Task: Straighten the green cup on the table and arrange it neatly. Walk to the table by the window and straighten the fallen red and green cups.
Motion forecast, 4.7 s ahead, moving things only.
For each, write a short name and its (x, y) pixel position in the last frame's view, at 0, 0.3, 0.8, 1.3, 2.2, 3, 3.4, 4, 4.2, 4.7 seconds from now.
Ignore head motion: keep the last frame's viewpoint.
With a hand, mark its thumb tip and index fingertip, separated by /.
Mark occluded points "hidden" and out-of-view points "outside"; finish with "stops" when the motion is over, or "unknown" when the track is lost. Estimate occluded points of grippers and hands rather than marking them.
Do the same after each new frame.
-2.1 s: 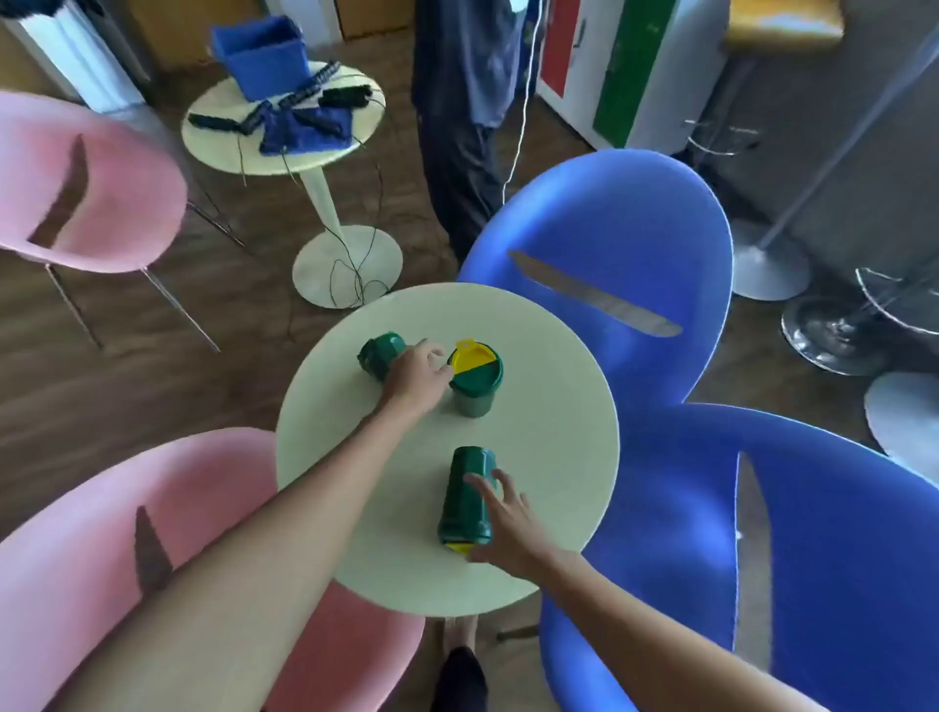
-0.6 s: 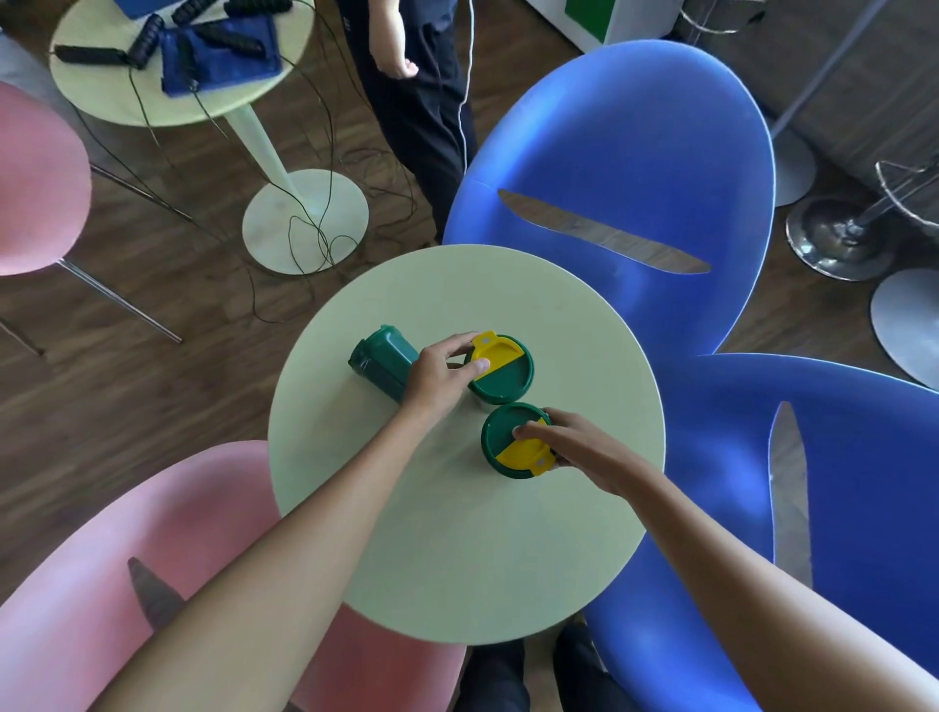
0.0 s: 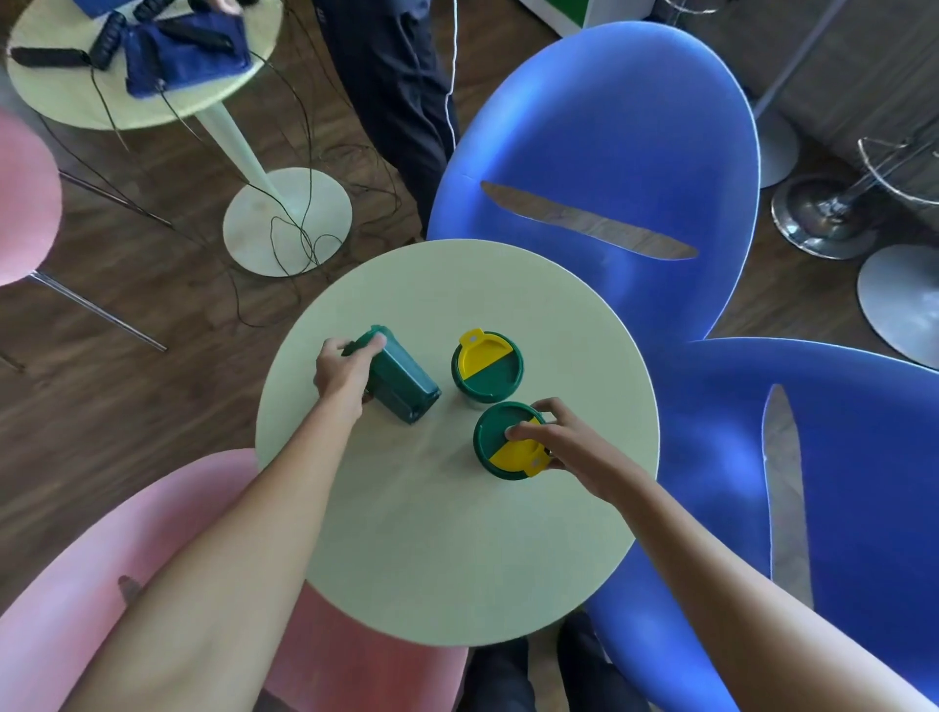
green cup with yellow lid flap: (393, 376) (405, 391) (427, 420) (428, 421) (453, 445) hidden hidden hidden hidden hidden
left hand: (385, 336)/(357, 343) (421, 386)/(386, 362) (431, 423)/(402, 380) (427, 419)/(405, 387) (582, 403)/(589, 380) outside outside outside outside outside
right hand: (505, 434)/(521, 411) (507, 433)/(522, 413) (511, 428)/(518, 418) (502, 436)/(520, 415) (684, 437)/(678, 412) outside outside outside outside outside

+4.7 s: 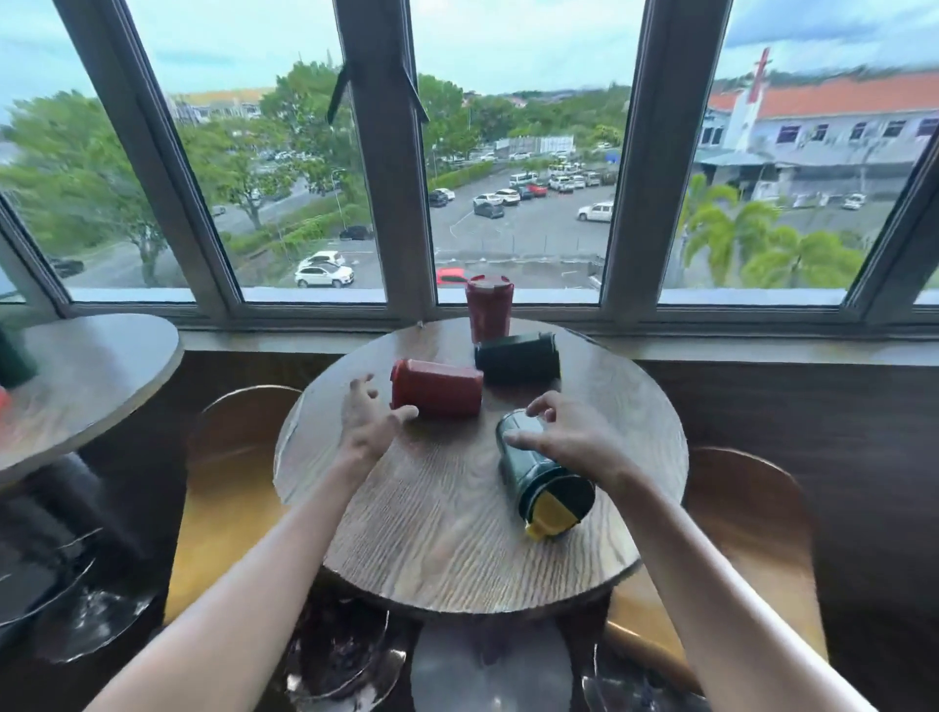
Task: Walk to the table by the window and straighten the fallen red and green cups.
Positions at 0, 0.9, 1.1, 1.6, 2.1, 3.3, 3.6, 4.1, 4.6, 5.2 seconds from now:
red cup with white lid flap: (436, 389) (435, 392) (429, 389) (465, 390) (459, 389) (448, 394) stops
green cup with yellow lid flap: (540, 470) (530, 461) (530, 459) (532, 460) (533, 460) (538, 461) (526, 413) (514, 396) stops
left hand: (419, 410)/(377, 379) (431, 386)/(398, 367) (432, 380)/(390, 351) (496, 387)/(456, 328) (451, 418)/(452, 374) (470, 428)/(426, 398) (465, 426)/(429, 400) (463, 429)/(435, 398) (409, 353)/(423, 360) (433, 356)/(440, 352)
right hand: (504, 436)/(525, 415) (507, 515)/(550, 441) (507, 513)/(551, 442) (509, 511)/(553, 440) (510, 511)/(554, 441) (510, 515)/(576, 441) (505, 439)/(547, 369) (499, 402)/(520, 344) (518, 349)/(530, 327) (525, 354)/(536, 344)

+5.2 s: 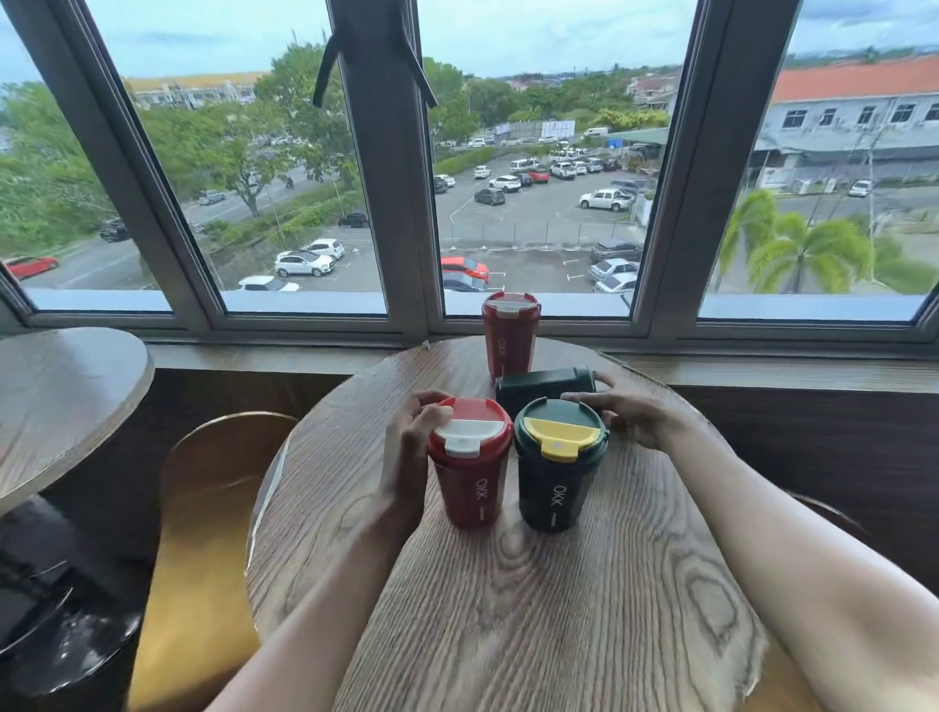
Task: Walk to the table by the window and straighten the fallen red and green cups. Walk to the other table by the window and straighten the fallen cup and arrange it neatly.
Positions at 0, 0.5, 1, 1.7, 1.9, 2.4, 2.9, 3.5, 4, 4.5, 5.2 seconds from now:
red cup with white lid flap: (511, 335) (511, 335) (511, 335) (511, 335) (511, 335) (511, 335) (515, 333) (472, 351) (477, 372) (480, 376) (464, 375)
left hand: (450, 414)/(457, 404) (449, 413)/(458, 404) (447, 413)/(459, 405) (448, 413)/(459, 405) (435, 379)/(450, 391) (506, 273)/(476, 297) (532, 308)/(510, 331) (475, 333)/(479, 320) (476, 367)/(494, 346) (486, 368)/(502, 348) (242, 371)/(253, 356)
right hand: (560, 399)/(569, 380) (558, 404)/(551, 338) (526, 364)/(515, 336) (551, 379)/(540, 368) (552, 382)/(537, 365) (557, 383)/(554, 357) (557, 386)/(552, 362) (554, 382)/(547, 370) (550, 383)/(551, 375) (552, 378)/(556, 363) (322, 353)/(323, 344)

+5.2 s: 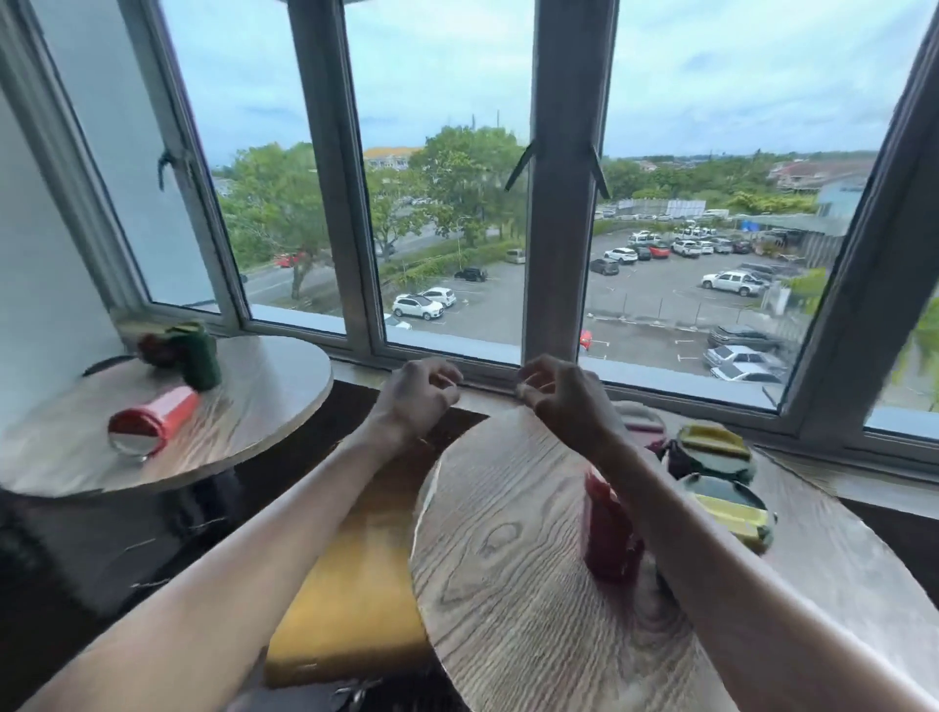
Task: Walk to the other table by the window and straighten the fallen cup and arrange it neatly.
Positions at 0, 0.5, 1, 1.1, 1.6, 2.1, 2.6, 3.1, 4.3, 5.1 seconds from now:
red cup with white lid flap: (155, 420) (155, 420) (155, 420) (155, 420) (155, 420) (156, 419) (162, 376) (174, 377) stops
red cup with white lid flap: (159, 348) (159, 348) (159, 348) (159, 348) (159, 348) (159, 348) (159, 348) (159, 348) (142, 344) (126, 358)
left hand: (454, 392)/(460, 383) (138, 413)/(148, 406) (97, 386)/(105, 382) (108, 383)/(111, 377) (157, 330)/(166, 326) (181, 331)/(198, 323) (183, 332)/(198, 326) (176, 325)/(195, 324) (138, 348)/(148, 321) (134, 368)/(133, 322)
right hand: (519, 390)/(517, 382) (202, 411)/(206, 406) (162, 383)/(164, 380) (160, 384)/(162, 381) (158, 383)/(161, 381) (133, 436)/(165, 399) (143, 360)/(166, 368) (158, 344)/(184, 366) (186, 336)/(215, 329) (155, 327)/(200, 334)

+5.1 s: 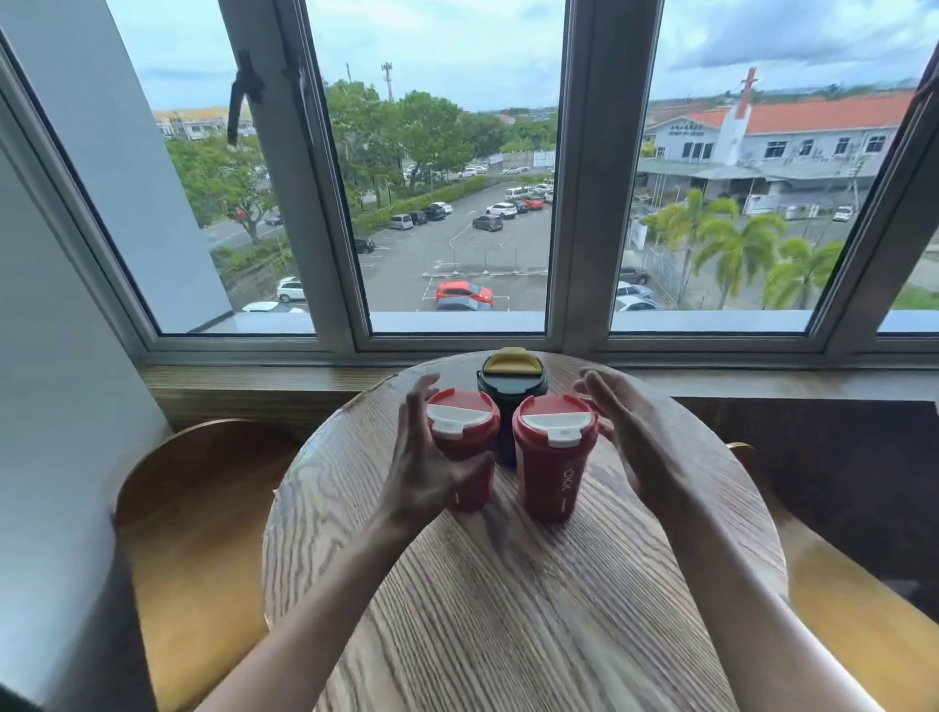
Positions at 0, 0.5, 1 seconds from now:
left hand: (494, 462)/(443, 379) (493, 496)/(454, 448) (501, 501)/(455, 451)
right hand: (580, 381)/(576, 374) (538, 512)/(564, 451) (537, 515)/(567, 455)

